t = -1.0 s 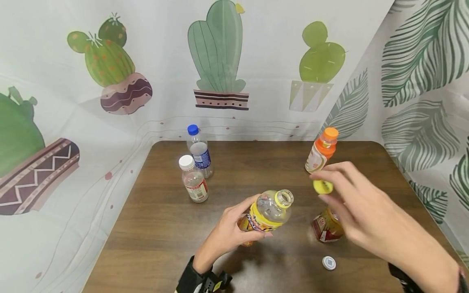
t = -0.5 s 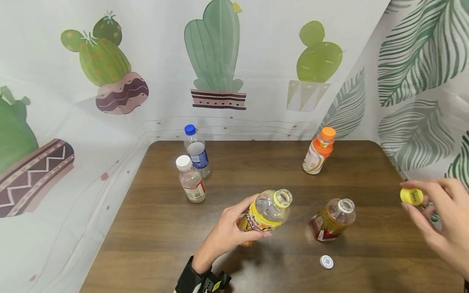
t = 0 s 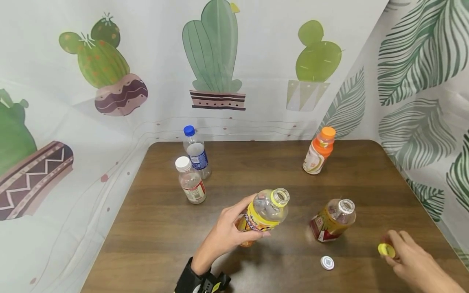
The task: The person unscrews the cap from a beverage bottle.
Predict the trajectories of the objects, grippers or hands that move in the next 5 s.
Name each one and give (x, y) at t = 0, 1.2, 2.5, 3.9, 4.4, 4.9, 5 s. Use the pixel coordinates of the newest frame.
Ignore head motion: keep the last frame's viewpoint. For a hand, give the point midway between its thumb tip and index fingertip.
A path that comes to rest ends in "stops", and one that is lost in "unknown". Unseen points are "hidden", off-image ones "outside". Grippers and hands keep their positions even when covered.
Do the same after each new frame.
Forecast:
yellow-labeled iced tea bottle: (259, 216) (255, 210) (265, 209) (400, 195) (383, 211) (383, 210) (369, 225)
yellow bottle cap: (386, 251) (373, 263) stops
right hand: (379, 248) (384, 220) (264, 201) (417, 192) (399, 210) (400, 207) (416, 205)

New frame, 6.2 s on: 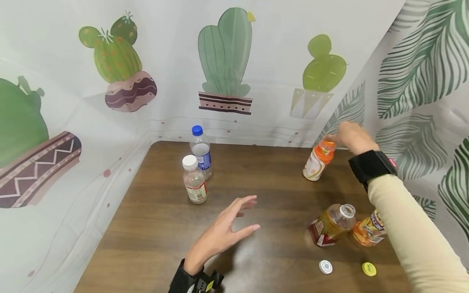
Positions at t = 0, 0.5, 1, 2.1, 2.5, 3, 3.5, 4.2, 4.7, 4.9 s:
orange and white labeled bottle: (319, 160) (317, 160) (299, 150) (264, 210) (263, 208) (262, 207) (263, 211) (265, 223) (264, 208) (262, 208)
orange bottle cap: (331, 139) (326, 139) (314, 128) (278, 183) (281, 180) (278, 182) (279, 185) (281, 197) (283, 180) (280, 182)
left hand: (254, 211) (253, 211) (255, 208) (263, 208) (263, 206) (263, 206) (263, 209) (264, 222) (263, 208) (262, 207)
right hand: (329, 142) (320, 144) (306, 133) (270, 189) (277, 184) (275, 186) (274, 190) (275, 203) (283, 185) (277, 188)

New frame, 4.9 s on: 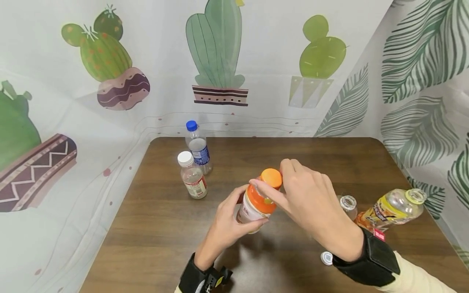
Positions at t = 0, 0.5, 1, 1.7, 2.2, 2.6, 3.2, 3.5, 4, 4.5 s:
orange and white labeled bottle: (257, 203) (256, 202) (257, 206) (259, 216) (258, 218) (244, 205) (237, 203) (236, 201) (236, 200) (228, 193)
orange bottle cap: (271, 178) (269, 178) (271, 182) (270, 191) (272, 186) (276, 157) (264, 174) (266, 179) stops
left hand: (257, 203) (256, 201) (257, 206) (260, 216) (257, 218) (245, 207) (237, 204) (236, 203) (235, 201) (229, 196)
right hand: (268, 185) (266, 183) (265, 187) (263, 198) (265, 189) (273, 159) (262, 176) (263, 181) (263, 182) (254, 159)

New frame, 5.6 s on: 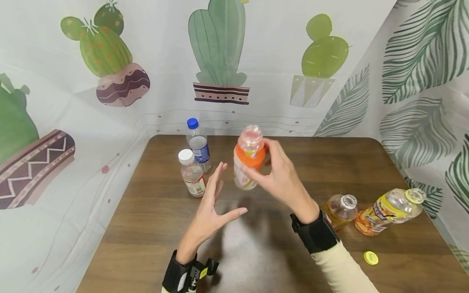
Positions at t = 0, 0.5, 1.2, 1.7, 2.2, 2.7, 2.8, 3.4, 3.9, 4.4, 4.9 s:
orange and white labeled bottle: (248, 159) (269, 139) (267, 142) (267, 145) (271, 145) stops
blue-labeled clear water bottle: (198, 146) (198, 146) (198, 146) (198, 146) (198, 146) (198, 146) (198, 146) (201, 145) (225, 145) (237, 204) (242, 203)
blue bottle cap: (192, 123) (192, 123) (192, 123) (192, 123) (192, 123) (192, 123) (192, 123) (198, 121) (224, 113) (237, 168) (252, 174)
left hand: (230, 187) (231, 191) (230, 192) (232, 191) (231, 193) (229, 202) (229, 203) (225, 203) (214, 190) (238, 197) (245, 198)
right hand: (247, 155) (268, 134) (266, 138) (266, 141) (262, 127) (194, 122) (191, 122) (193, 124) (217, 119) (230, 176) (247, 175)

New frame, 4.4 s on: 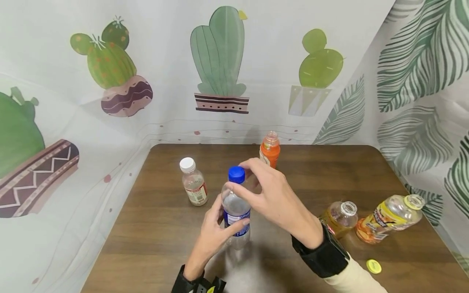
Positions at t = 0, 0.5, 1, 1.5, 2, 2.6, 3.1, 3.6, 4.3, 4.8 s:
blue-labeled clear water bottle: (237, 209) (242, 209) (243, 212) (245, 220) (245, 225) (246, 218) stops
blue bottle cap: (236, 174) (250, 179) (257, 183) (259, 191) (261, 197) (264, 192) (261, 191) (259, 190) stops
left hand: (238, 203) (245, 204) (248, 209) (248, 218) (249, 225) (250, 218) stops
right hand: (229, 182) (246, 181) (250, 184) (252, 195) (252, 199) (260, 194) (258, 193) (254, 190) (250, 193) (251, 189)

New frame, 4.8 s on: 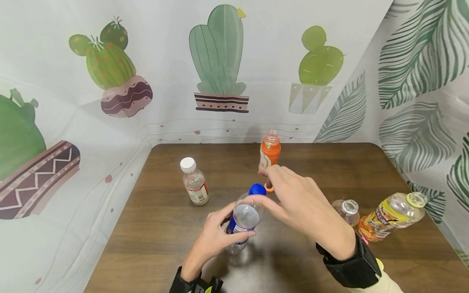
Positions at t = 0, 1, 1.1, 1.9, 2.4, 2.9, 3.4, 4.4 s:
right hand: (251, 188) (259, 191) (258, 192) (250, 188) (255, 197) (254, 196) (250, 199) (258, 197)

